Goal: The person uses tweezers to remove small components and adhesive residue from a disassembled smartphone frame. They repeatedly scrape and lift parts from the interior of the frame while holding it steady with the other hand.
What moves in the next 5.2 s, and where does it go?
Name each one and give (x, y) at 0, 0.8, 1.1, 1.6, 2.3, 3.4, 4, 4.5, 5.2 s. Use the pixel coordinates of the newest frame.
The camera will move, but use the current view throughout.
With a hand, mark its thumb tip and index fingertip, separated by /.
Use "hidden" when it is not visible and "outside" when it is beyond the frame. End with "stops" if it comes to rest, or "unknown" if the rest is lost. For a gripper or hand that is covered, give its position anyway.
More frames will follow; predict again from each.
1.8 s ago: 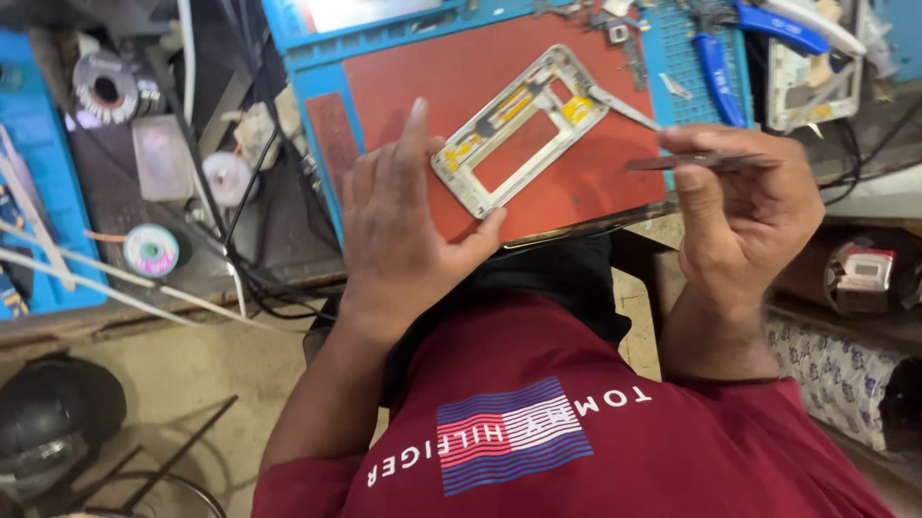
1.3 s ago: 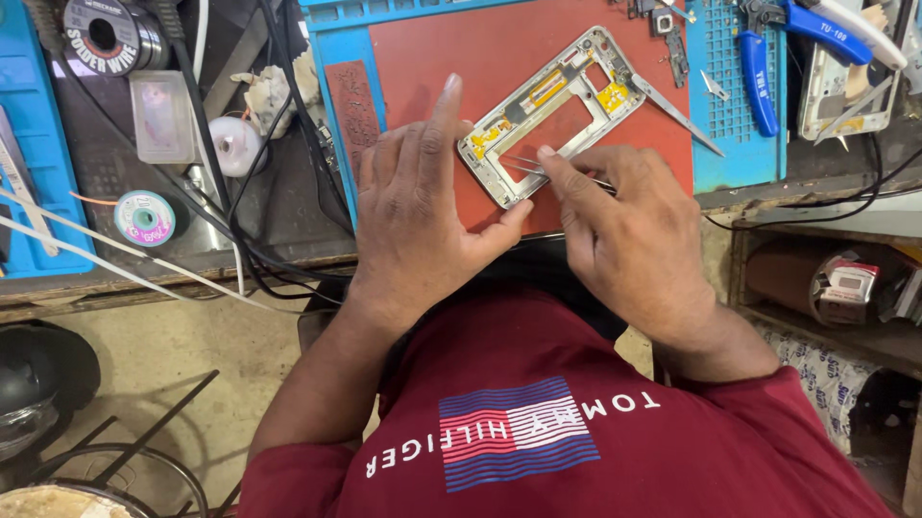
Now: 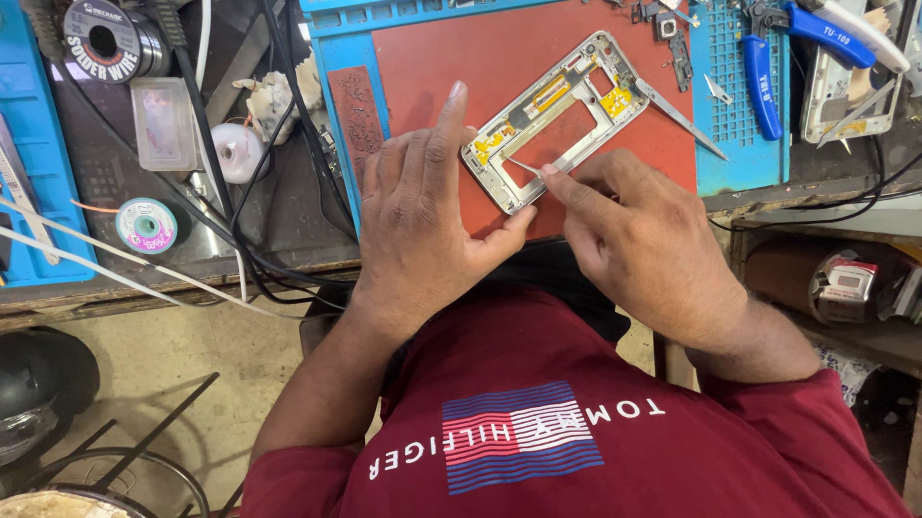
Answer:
silver smartphone frame with yellow tape: (556, 124) (555, 125) (553, 125) (528, 105) (515, 111) (518, 119) (532, 114) stops
metal tweezers: (545, 174) (547, 179) (544, 181) (526, 158) (514, 164) (522, 169) (532, 168) stops
left hand: (527, 213)/(460, 91) (525, 218)/(458, 94) (525, 219)/(458, 97) (511, 200)/(434, 91) (496, 198)/(432, 94) (499, 207)/(454, 114) (515, 208)/(464, 115) stops
right hand: (572, 213)/(546, 172) (579, 214)/(556, 180) (571, 223)/(550, 184) (579, 197)/(536, 154) (552, 206)/(522, 160) (558, 212)/(526, 167) (570, 206)/(540, 172) (576, 208)/(544, 169) (562, 214)/(546, 175)

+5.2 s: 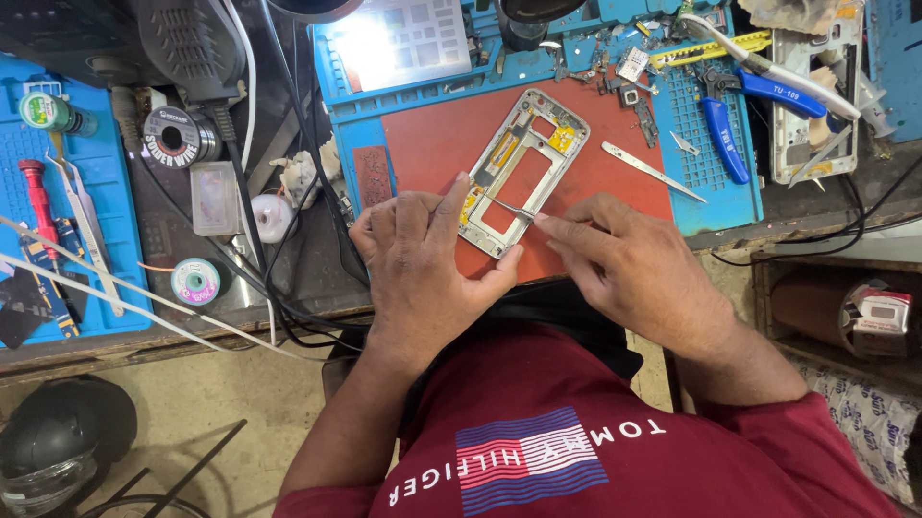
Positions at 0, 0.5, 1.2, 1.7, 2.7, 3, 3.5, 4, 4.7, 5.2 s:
metal tweezers: (533, 217) (537, 213) (534, 210) (537, 209) (546, 198) (552, 194) (554, 191) (554, 188) (555, 185) (561, 184)
right hand: (557, 257)/(540, 222) (561, 245)/(546, 215) (563, 244)/(547, 214) (561, 242)/(547, 209) (569, 234)/(558, 204) (584, 220)/(560, 187) (585, 219)/(564, 186) (588, 213)/(566, 185) (586, 217)/(568, 186) (596, 207)/(570, 177)

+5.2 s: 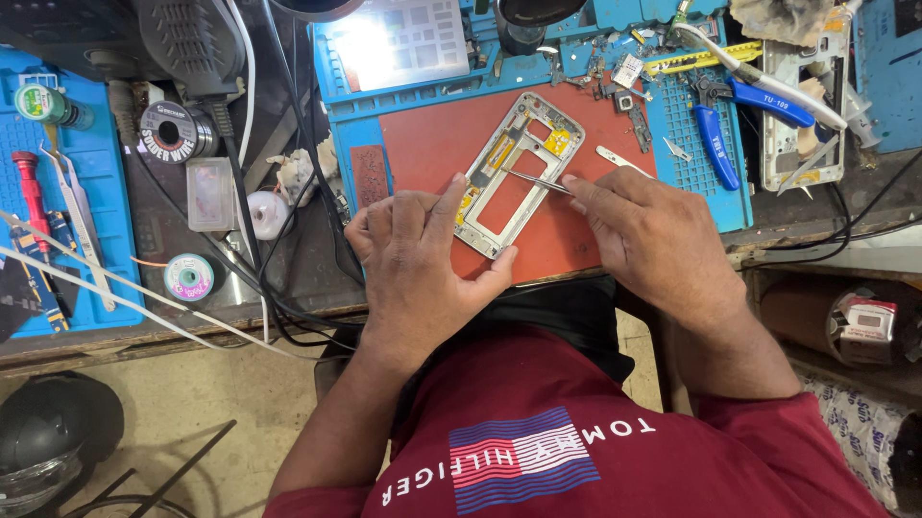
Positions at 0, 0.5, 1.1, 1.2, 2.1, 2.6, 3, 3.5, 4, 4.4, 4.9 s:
silver smartphone frame with yellow tape: (517, 176) (517, 175) (515, 173) (515, 173) (515, 173) (515, 173) (515, 173) (519, 173) (526, 175) (536, 182) (539, 185)
metal tweezers: (556, 187) (556, 186) (568, 280) (563, 271) (608, 250) (572, 198) (549, 180) (559, 157) (556, 162) stops
left hand: (508, 254)/(460, 181) (507, 255)/(459, 181) (532, 293)/(529, 245) (521, 276)/(522, 259) (234, 316)/(233, 320) (41, 455)/(22, 461) (202, 376)/(203, 381) (523, 264)/(453, 155) (532, 273)/(470, 168) (556, 292)/(501, 178) (522, 285)/(537, 83)
right hand: (590, 211)/(565, 180) (581, 211)/(572, 187) (589, 293)/(582, 269) (585, 286)/(577, 261) (628, 276)/(615, 233) (597, 218)/(583, 195) (579, 200)/(557, 178) (582, 176)/(572, 155) (571, 179)/(563, 160) (595, 196)/(571, 167) (599, 189)/(570, 171)

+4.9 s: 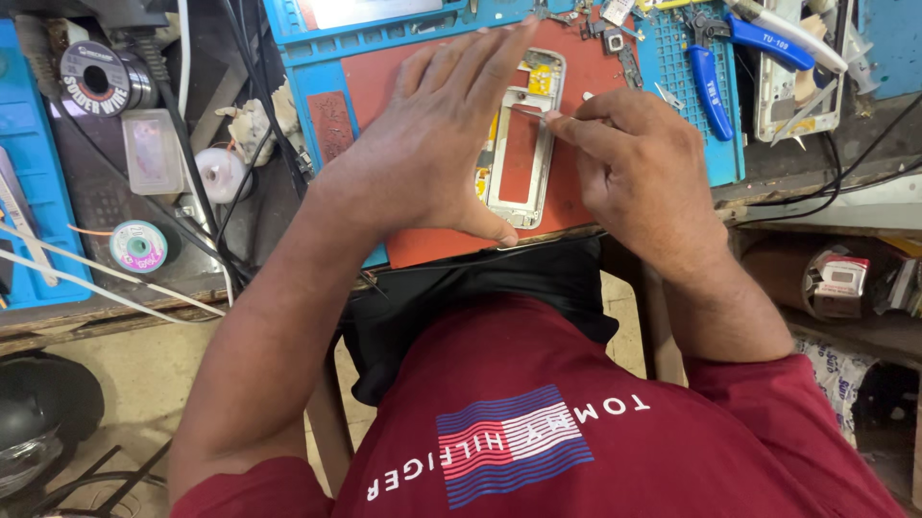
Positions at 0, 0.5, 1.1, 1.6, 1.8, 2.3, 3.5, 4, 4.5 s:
metal tweezers: (546, 117) (538, 130) (538, 133) (540, 133) (548, 138) (540, 134) (527, 130) (522, 136) (526, 138)
left hand: (506, 249)/(518, 21) (525, 261)/(478, 44) stops
right hand: (585, 144)/(555, 124) (577, 151)/(545, 127) (581, 159)/(544, 132) (582, 156)/(549, 126) (586, 168)/(548, 137) (585, 157)/(551, 127) (570, 149)/(537, 127) (571, 162)/(532, 130) (565, 154)/(531, 130)

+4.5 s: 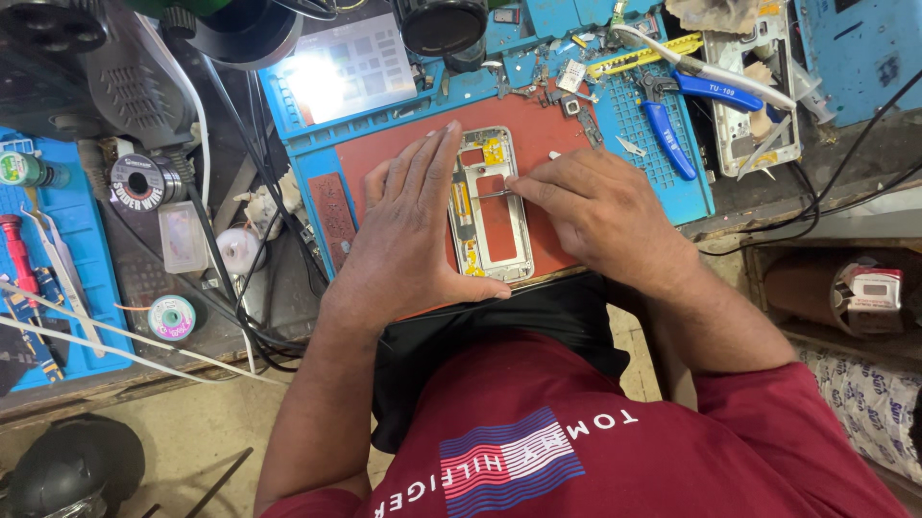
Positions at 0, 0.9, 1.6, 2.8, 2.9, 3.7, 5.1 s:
right hand: (546, 201)/(511, 184) (554, 207)/(512, 183) (561, 209)/(516, 193) (552, 206)/(518, 189) (554, 206)/(518, 192) (547, 212)/(516, 203) (560, 218)/(523, 203)

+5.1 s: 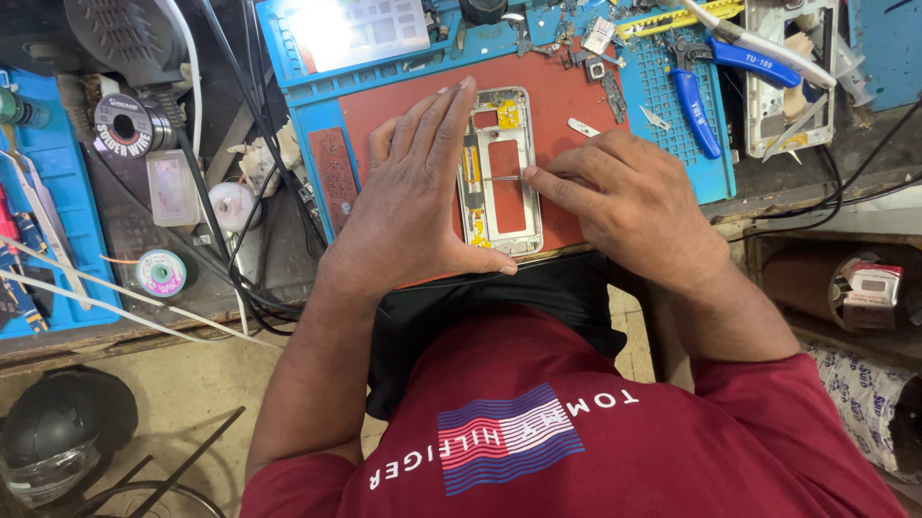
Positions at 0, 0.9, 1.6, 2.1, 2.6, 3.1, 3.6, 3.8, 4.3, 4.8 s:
metal tweezers: (521, 177) (524, 181) (524, 184) (527, 188) (534, 189) (511, 264) (457, 344) (456, 332) (669, 105) (647, 71)
left hand: (514, 281)/(465, 85) (513, 282)/(464, 87) (509, 296)/(464, 87) (447, 157)/(447, 72) (477, 167)/(470, 122) (499, 279)/(475, 274) (455, 344)/(432, 345) (380, 356)/(375, 356) (139, 396)/(132, 402) (204, 405)/(196, 401)
right hand: (571, 192)/(534, 174) (568, 198)/(527, 178) (567, 199)/(529, 181) (564, 210)/(531, 196) (570, 205)/(548, 199) (543, 279)/(531, 259) (498, 353)/(459, 327) (503, 350)/(462, 319) (673, 138)/(684, 92) (637, 88)/(658, 56)

